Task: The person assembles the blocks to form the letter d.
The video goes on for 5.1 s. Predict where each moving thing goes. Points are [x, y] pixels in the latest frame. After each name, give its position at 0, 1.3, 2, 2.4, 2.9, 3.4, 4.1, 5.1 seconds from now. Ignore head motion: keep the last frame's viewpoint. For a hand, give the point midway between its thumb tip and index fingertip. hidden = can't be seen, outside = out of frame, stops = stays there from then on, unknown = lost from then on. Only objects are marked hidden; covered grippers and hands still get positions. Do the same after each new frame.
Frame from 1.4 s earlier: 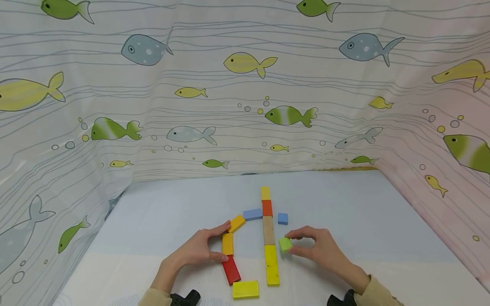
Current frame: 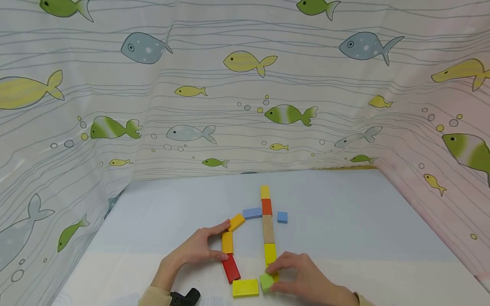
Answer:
small light green block: [266, 282] [262, 292] stops
right hand: [263, 281] [257, 294] [252, 293] [251, 294] [251, 291] [268, 255] [279, 218] [282, 217]

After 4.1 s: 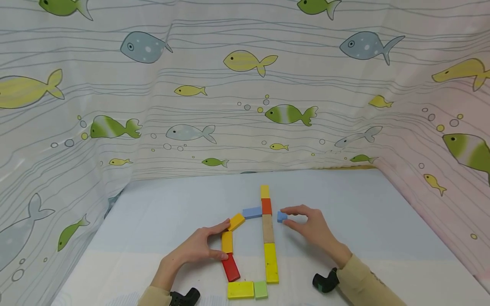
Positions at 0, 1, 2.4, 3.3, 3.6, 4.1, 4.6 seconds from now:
small blue square block: [283, 217] [282, 217] [283, 216] [285, 228] [284, 237] [283, 251] [278, 269]
right hand: [279, 218] [282, 217] [283, 216] [285, 229] [285, 238] [283, 254] [278, 271]

